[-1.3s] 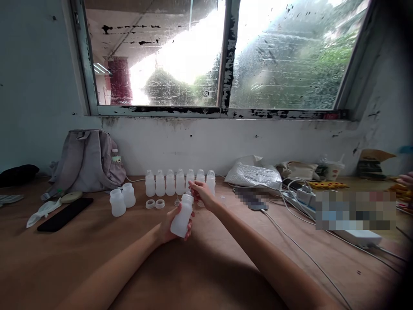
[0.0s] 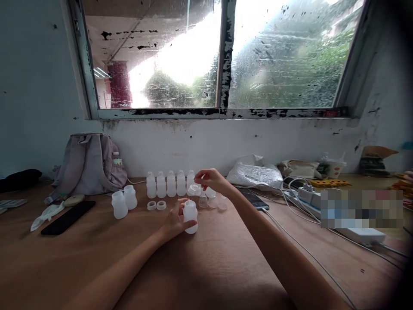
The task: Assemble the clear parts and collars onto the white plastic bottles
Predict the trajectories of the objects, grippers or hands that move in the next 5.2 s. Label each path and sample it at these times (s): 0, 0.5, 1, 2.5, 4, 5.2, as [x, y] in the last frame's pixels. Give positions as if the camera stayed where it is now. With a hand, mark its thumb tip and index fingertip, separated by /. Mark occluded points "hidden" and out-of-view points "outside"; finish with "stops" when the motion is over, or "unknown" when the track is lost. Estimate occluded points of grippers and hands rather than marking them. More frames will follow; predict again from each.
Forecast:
white plastic bottle: [190, 218] [167, 193] [142, 187] [140, 192] stops
white screw collar: [194, 190] [201, 188] [196, 206] [180, 211] hidden hidden
clear silicone nipple: [197, 183] [202, 182] [196, 199] [182, 209] stops
left hand: [196, 222]/[191, 202] [171, 188]/[168, 182] [145, 181]/[142, 176] [181, 215]/[183, 206] [182, 220]/[185, 215] [166, 209]/[167, 204]
right hand: [194, 181]/[196, 182] [200, 179]/[200, 180] [194, 198]/[195, 199] [186, 210]/[183, 207] [185, 212]/[182, 210] [188, 211]/[181, 207]

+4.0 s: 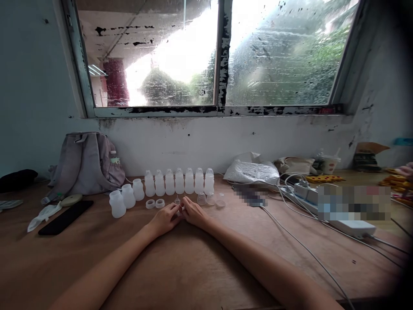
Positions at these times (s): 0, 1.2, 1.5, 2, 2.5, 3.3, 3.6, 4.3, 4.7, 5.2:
white screw collar: hidden hidden [183, 213] [147, 205] stops
clear silicone nipple: [180, 208] [181, 209] [188, 200] hidden hidden hidden hidden hidden hidden hidden
left hand: [181, 218]/[183, 212] [165, 207]/[166, 202] [181, 220]/[184, 213] [166, 205]/[168, 203] [164, 206]/[168, 203] [165, 207]/[168, 201] [165, 207]/[168, 201] [165, 208]/[168, 201] [165, 208]/[168, 202] [155, 186]/[155, 176]
right hand: [183, 209]/[181, 208] [186, 208]/[179, 204] [192, 198]/[189, 194] [193, 200]/[188, 199] [193, 204]/[189, 201] [192, 204]/[189, 203] [191, 204]/[189, 202] [191, 205]/[188, 199] [186, 205]/[184, 207] [185, 204]/[184, 206]

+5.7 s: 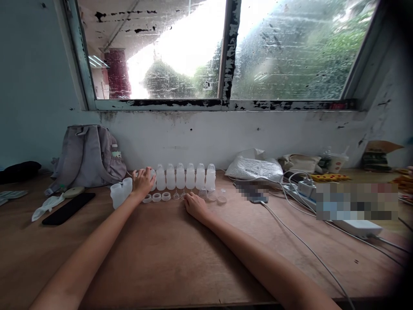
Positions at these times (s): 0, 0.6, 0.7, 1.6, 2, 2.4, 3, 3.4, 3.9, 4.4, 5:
white plastic bottle: [151, 180] [168, 203] [175, 199] [174, 211] [166, 221] [167, 226] [172, 201] [175, 214] [172, 210] [173, 211] [180, 208]
white screw collar: hidden [170, 189] [179, 190] [185, 200] [183, 212] [184, 218] [177, 191] [180, 199] [181, 193] [183, 194] [187, 185]
clear silicone nipple: hidden hidden hidden hidden [190, 209] [193, 215] [180, 185] [182, 186] [185, 187] [187, 187] [191, 179]
clear dome cap: hidden [171, 184] [180, 185] [189, 194] [203, 180] [207, 198] [204, 203] stops
left hand: [154, 176]/[153, 169] [170, 192]/[167, 180] [179, 202]/[173, 186] [179, 210]/[184, 211] [168, 212]/[181, 225] [169, 222]/[182, 232] [179, 205]/[175, 196] [182, 209]/[184, 209] [174, 202]/[185, 205] [177, 203]/[186, 207] [182, 211]/[183, 203]
right hand: [186, 200]/[185, 200] [188, 198]/[185, 198] [187, 197]/[185, 198] [187, 180]/[196, 193] [201, 167]/[203, 181] [200, 197]/[206, 194] [180, 182]/[185, 194] [175, 190]/[192, 195] [185, 188]/[181, 187] [187, 184]/[188, 185] [191, 178]/[191, 177]

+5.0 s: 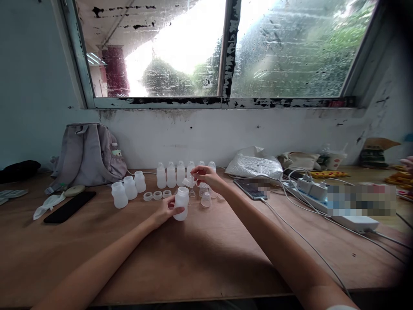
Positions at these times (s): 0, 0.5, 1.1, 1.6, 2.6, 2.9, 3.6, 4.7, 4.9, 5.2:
white plastic bottle: [181, 205] [178, 199] [151, 175] [152, 179] stops
white screw collar: [188, 183] [192, 184] [186, 204] [186, 206] [168, 219] [162, 212] [149, 206] [145, 204] stops
clear silicone nipple: [192, 177] [194, 178] [187, 198] [186, 200] [171, 216] [172, 209] [178, 200] stops
left hand: [184, 208]/[185, 200] [179, 203]/[178, 191] [154, 173]/[150, 168] [155, 176]/[151, 169] [170, 224]/[174, 214] [164, 218]/[166, 208] [156, 207]/[156, 201] [160, 164]/[158, 157] [163, 169]/[160, 164] [165, 170]/[160, 163]
right hand: [192, 175]/[192, 175] [195, 177]/[193, 176] [188, 200]/[186, 199] [186, 205]/[185, 201] [170, 217]/[172, 215] [172, 212]/[171, 207] [180, 202]/[179, 196] [180, 203]/[177, 201] stops

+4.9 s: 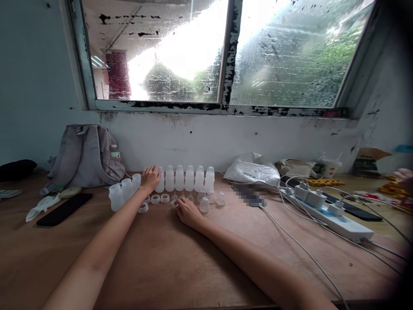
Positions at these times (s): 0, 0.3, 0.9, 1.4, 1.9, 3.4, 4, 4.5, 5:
white plastic bottle: [159, 182] [159, 181] [170, 208] [174, 222] [176, 225] [167, 216] [174, 223] [178, 219] [177, 224]
white screw collar: [159, 172] [159, 173] [169, 195] [177, 203] [185, 212] [174, 198] [178, 203] [189, 216] [189, 224]
clear silicone nipple: hidden hidden hidden hidden hidden [176, 190] [180, 194] [196, 214] hidden
clear dome cap: [159, 168] [159, 169] [170, 189] [178, 201] [188, 205] hidden [214, 200] stops
left hand: [162, 172]/[159, 167] [164, 173]/[159, 166] [172, 199]/[167, 187] [182, 221]/[182, 204] [183, 222]/[187, 217] [171, 208]/[181, 203] [180, 216]/[181, 212] [178, 226]/[184, 208] [178, 233]/[185, 215]
right hand: [178, 208]/[175, 205] [178, 208]/[175, 205] [182, 200]/[180, 198] [177, 200]/[175, 193] [186, 195]/[194, 204] unknown

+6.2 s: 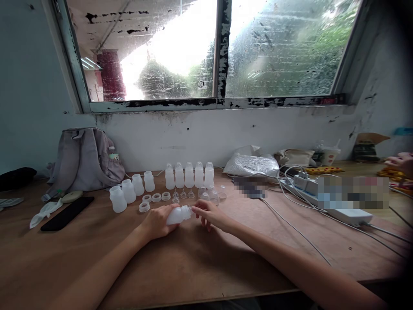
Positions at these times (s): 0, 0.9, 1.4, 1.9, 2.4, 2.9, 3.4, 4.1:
white plastic bottle: [176, 216] [176, 216] [172, 205] [170, 206] [160, 177] [159, 180] stops
white screw collar: [186, 213] [193, 222] [188, 210] [198, 219] [196, 220] [196, 220] [196, 221] [190, 233]
clear silicone nipple: [192, 211] [198, 219] [195, 208] [199, 211] [198, 213] [198, 213] [198, 215] [190, 226]
left hand: [178, 224]/[181, 206] [177, 224]/[180, 206] [176, 211]/[173, 197] [173, 201]/[167, 187] [161, 172]/[159, 167] [161, 174]/[161, 171] [163, 175]/[163, 168] [179, 234]/[188, 225]
right hand: [192, 207]/[195, 211] [194, 205]/[198, 212] [197, 206]/[199, 202] [196, 207]/[197, 206] [194, 212]/[197, 212] [195, 213]/[195, 212] [193, 218]/[195, 214] [188, 221]/[192, 217]

